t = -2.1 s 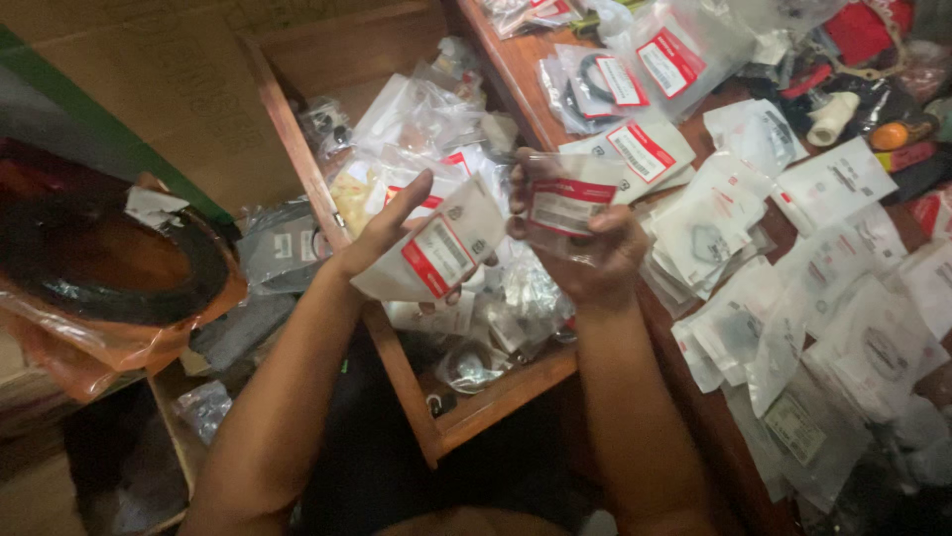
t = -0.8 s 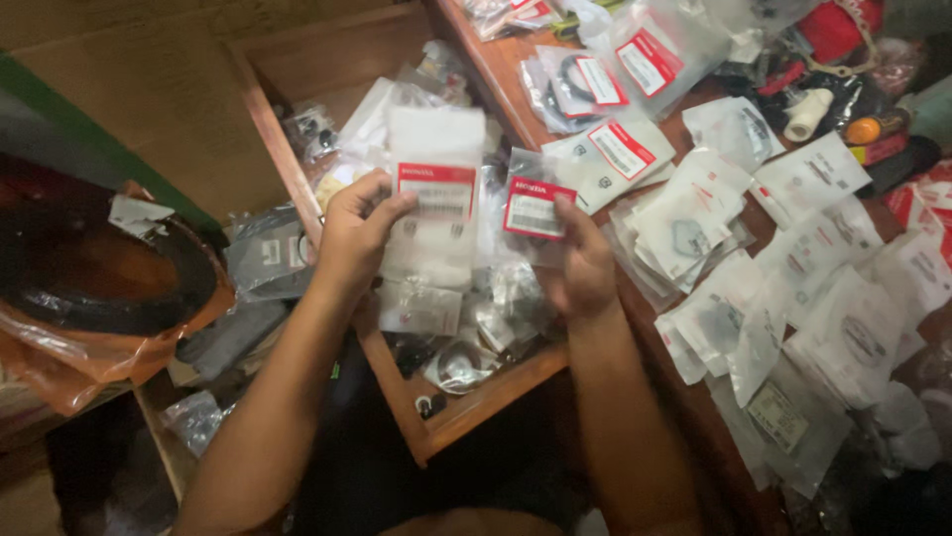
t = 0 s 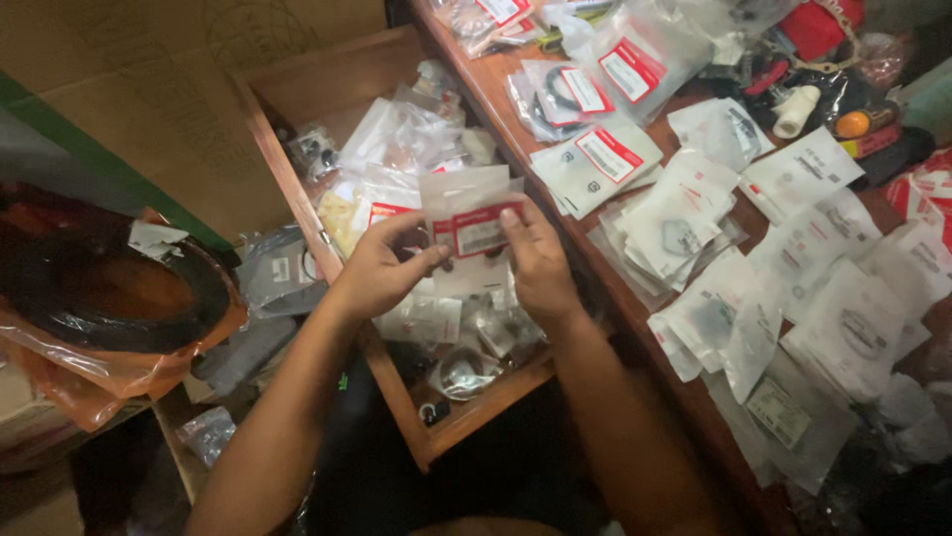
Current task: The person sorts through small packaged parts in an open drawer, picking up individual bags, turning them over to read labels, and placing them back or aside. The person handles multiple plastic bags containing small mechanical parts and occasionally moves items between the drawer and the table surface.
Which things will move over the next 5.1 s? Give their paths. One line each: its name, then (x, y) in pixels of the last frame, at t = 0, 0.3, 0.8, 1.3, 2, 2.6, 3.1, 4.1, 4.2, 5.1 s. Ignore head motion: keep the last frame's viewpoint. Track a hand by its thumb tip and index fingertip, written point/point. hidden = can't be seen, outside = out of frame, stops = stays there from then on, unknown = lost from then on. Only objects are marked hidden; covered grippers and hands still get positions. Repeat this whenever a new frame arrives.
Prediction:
frosted parts bag with red Honda label: (467, 205) (465, 215) (458, 220) (467, 226) (510, 196) (473, 217) (498, 192) (464, 224) (445, 242) (366, 188)
small clear bag with red Honda label: (480, 231) (476, 240) (467, 242) (469, 248) (499, 219) (469, 237) (493, 210) (451, 242) (434, 256) (355, 188)
left hand: (444, 254)/(452, 222) (447, 263)/(448, 220) (443, 239)/(446, 228) (443, 241)/(444, 227) (438, 238)/(440, 197) (452, 242)/(454, 230) (391, 218)/(420, 191) (448, 272)/(460, 254) (441, 276)/(454, 251) (368, 190)/(369, 180)
right hand: (507, 212)/(486, 203) (495, 220)/(481, 214) (474, 239)/(470, 221) (477, 244)/(475, 226) (515, 219)/(520, 192) (478, 236)/(484, 217) (502, 231)/(515, 224) (459, 237)/(469, 217) (448, 261)/(455, 235) (451, 249)/(438, 245)

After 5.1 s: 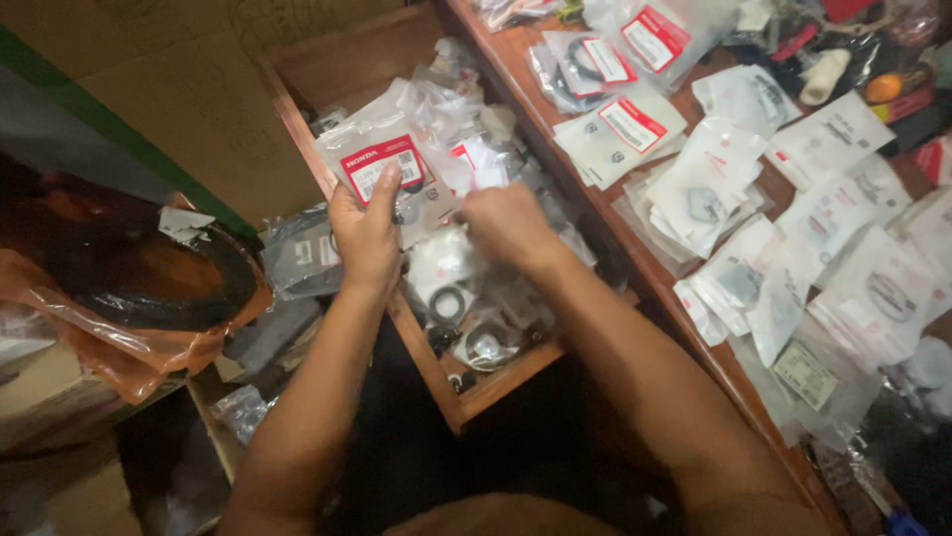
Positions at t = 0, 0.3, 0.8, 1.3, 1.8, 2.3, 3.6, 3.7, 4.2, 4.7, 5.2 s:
frosted parts bag with red Honda label: (390, 167) (384, 172) (422, 180) (427, 190) (383, 177) (412, 189) (411, 192) (412, 192) (407, 188) (383, 180) (381, 182)
small clear bag with red Honda label: (379, 167) (375, 167) (420, 186) (424, 193) (367, 166) (405, 191) (400, 186) (400, 186) (402, 183) (367, 168) (366, 169)
clear Honda bag with curved black gasket: hidden (483, 198) (490, 172) (504, 157) (541, 163) (515, 187) hidden hidden hidden hidden hidden
small frosted bag with thin O-ring: hidden hidden hidden (498, 192) (539, 172) (488, 196) (508, 185) (508, 186) (514, 179) (486, 216) hidden
bagged black oil seal: (446, 304) (446, 304) (446, 304) (446, 304) (446, 304) (446, 304) (446, 304) (446, 304) (446, 304) (446, 304) (456, 280)
left hand: (391, 168)/(392, 159) (384, 169)/(382, 156) (428, 189)/(433, 173) (432, 197)/(435, 176) (377, 176)/(383, 156) (410, 199)/(417, 175) (406, 195)/(415, 173) (407, 194)/(414, 174) (405, 189)/(412, 171) (370, 179)/(372, 156) (370, 177)/(372, 158)
right hand: (471, 229)/(459, 225) (485, 152)/(486, 142) (522, 161)/(510, 146) (530, 157)/(523, 124) (584, 142)/(583, 119) (530, 188)/(537, 142) (543, 188)/(538, 184) (544, 189)/(539, 185) (543, 198)/(550, 181) (489, 253)/(499, 202) (478, 308)/(453, 264)

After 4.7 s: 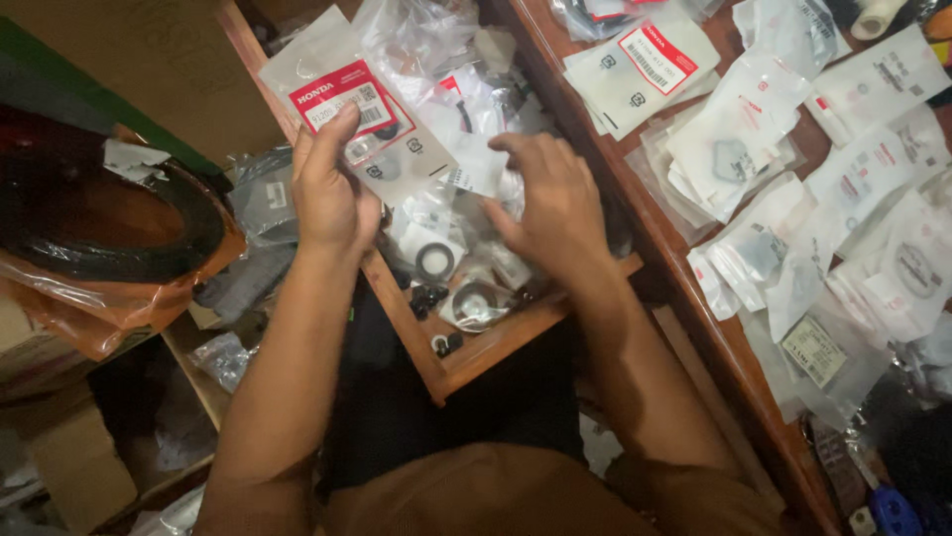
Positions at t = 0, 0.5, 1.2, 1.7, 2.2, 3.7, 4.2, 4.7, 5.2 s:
frosted parts bag with red Honda label: (360, 116) (357, 119) (359, 113) (349, 110) (358, 116) (383, 135) (338, 133) (330, 106) (331, 2)
small clear bag with red Honda label: (341, 101) (339, 103) (343, 101) (335, 104) (343, 104) (367, 119) (308, 110) (290, 80) outside
bagged black oil seal: (434, 261) (444, 235) (446, 241) hidden hidden hidden hidden (432, 196) (432, 196)
clear bag with round metal ring: (474, 305) (474, 305) (447, 283) (448, 260) (490, 146) hidden hidden hidden hidden
small red-labelled bag with black ring: hidden hidden hidden hidden hidden (513, 192) (502, 188) (559, 213) (581, 233)
left hand: (345, 115)/(346, 87) (345, 112)/(346, 89) (349, 114)/(352, 92) (337, 117)/(331, 86) (348, 118)/(352, 94) (370, 128)/(369, 105) (312, 132)/(336, 100) (290, 98)/(309, 62) outside
right hand: (481, 206)/(494, 148) (468, 264)/(442, 215) (473, 285)/(464, 259) (454, 255)/(433, 233) (484, 147)/(526, 38) (492, 260)/(509, 223) (510, 201)/(512, 156) (533, 212)/(558, 205) (478, 312)/(495, 297)

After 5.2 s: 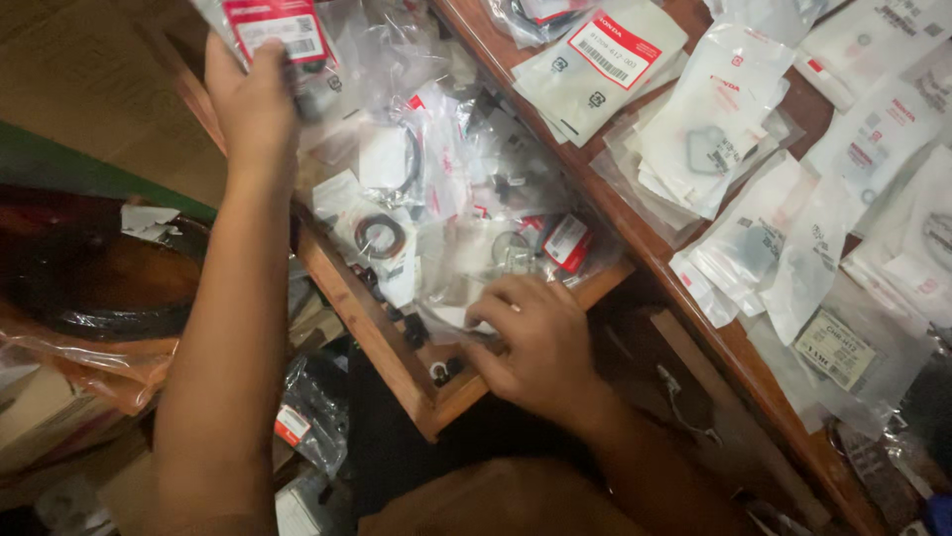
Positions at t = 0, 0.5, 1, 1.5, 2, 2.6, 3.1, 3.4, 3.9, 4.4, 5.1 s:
frosted parts bag with red Honda label: (292, 45) (308, 85) stops
small clear bag with red Honda label: (277, 30) (325, 89) stops
clear Honda bag with curved black gasket: (394, 156) (383, 144) (372, 131) (389, 224) (415, 170) (407, 120) (389, 128) (388, 142) (390, 140) (390, 139) (397, 113)
clear Honda bag with curved black gasket: hidden (491, 194) (520, 172) (529, 160) (519, 142) (548, 110) (523, 117) (516, 120) (523, 120) (522, 122) (548, 99)
left hand: (271, 45)/(257, 18) (392, 184)/(408, 109) (359, 140)/(348, 121) (351, 186)/(338, 217) (327, 120)/(406, 97) (398, 175)/(387, 151) (401, 198)/(389, 155) (400, 212)/(386, 158) (397, 213)/(382, 150) (397, 214)/(385, 154) (407, 175)/(366, 126)
right hand: (469, 337)/(483, 320) (534, 257)/(525, 238) (545, 238)/(538, 213) (536, 227)/(514, 214) (535, 203)/(531, 178) (555, 180)/(558, 155) (541, 187)/(534, 156) (539, 189)/(529, 158) (545, 188)/(540, 155) (544, 189)/(541, 153) (561, 169)/(566, 146)

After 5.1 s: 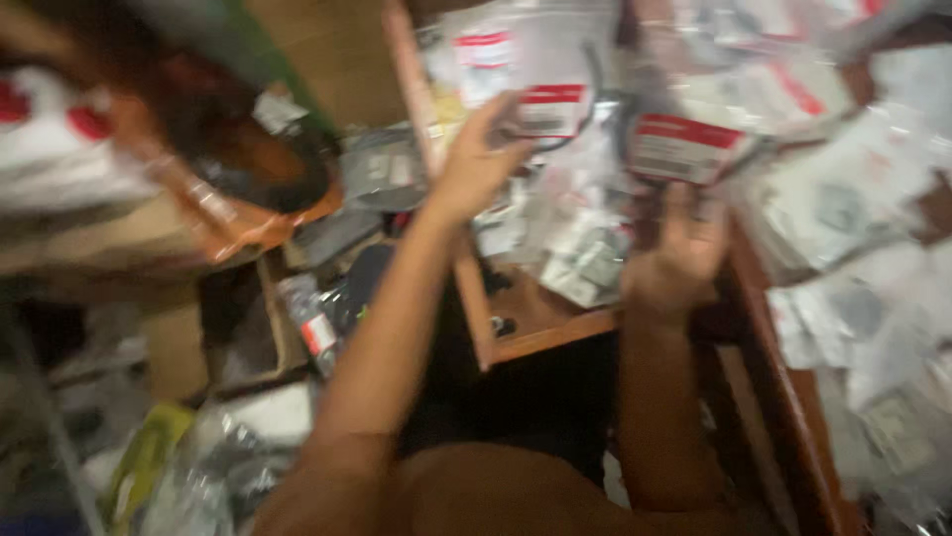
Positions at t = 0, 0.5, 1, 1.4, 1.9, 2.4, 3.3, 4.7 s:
clear Honda bag with curved black gasket: (547, 89) (570, 85) (561, 125) (569, 111) (548, 93) (524, 99) (573, 139) (531, 159)
clear Honda bag with curved black gasket: (692, 122) (708, 110) (700, 134) (701, 118) (688, 114) (697, 139) (614, 139) (541, 169)
left hand: (531, 147)/(512, 92) (535, 133)/(528, 92) (542, 118)/(532, 133) (543, 111)/(539, 107) (522, 142)/(526, 117) (500, 162)/(505, 130) (523, 211)/(537, 143) (493, 195)/(502, 161)
right hand: (678, 188)/(689, 170) (701, 171)/(710, 151) (700, 165)/(703, 146) (698, 159)/(700, 144) (677, 177)/(689, 158) (678, 204)/(683, 185) (627, 201)/(625, 187) (590, 207)/(608, 197)

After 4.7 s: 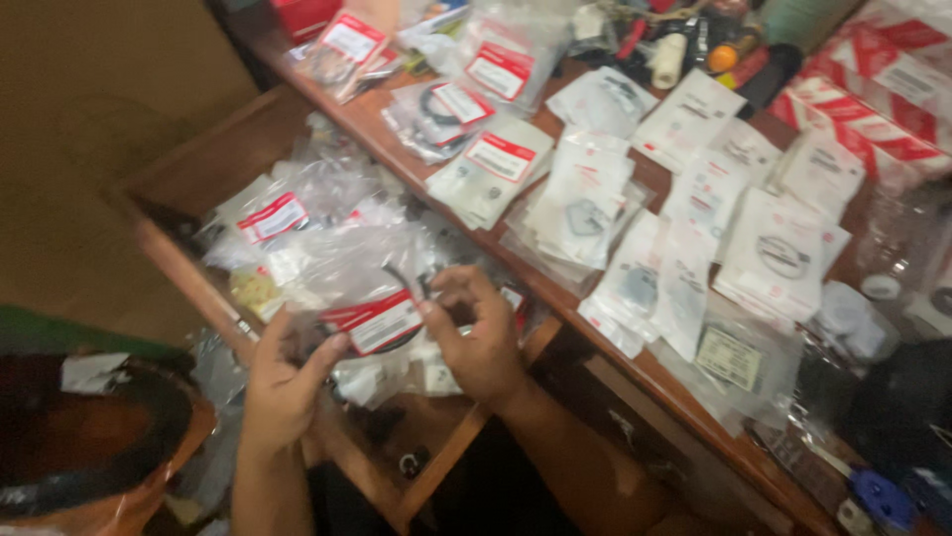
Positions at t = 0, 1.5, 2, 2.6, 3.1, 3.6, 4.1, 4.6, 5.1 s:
clear Honda bag with curved black gasket: (351, 295) (311, 277) (264, 263) (194, 268) (207, 272) (207, 268) (206, 269) (206, 271) (214, 269)
clear Honda bag with curved black gasket: (366, 298) (324, 283) (281, 276) (220, 277) (233, 280) (231, 275) (232, 276) (233, 278) (242, 275)
left hand: (339, 341)/(331, 307) (318, 339)/(309, 303) (303, 324)/(277, 289) (263, 326)/(225, 302) (276, 317)/(238, 295) (274, 317)/(236, 295) (273, 319)/(228, 291) (275, 322)/(229, 294) (279, 319)/(236, 289)
right hand: (424, 308)/(434, 291) (382, 368)/(392, 309) (419, 359)/(396, 329) (356, 209)/(361, 168) (464, 325)/(470, 311) (459, 321)/(460, 264) (434, 281)/(418, 257) (438, 320)/(432, 294) (444, 320)/(427, 280)

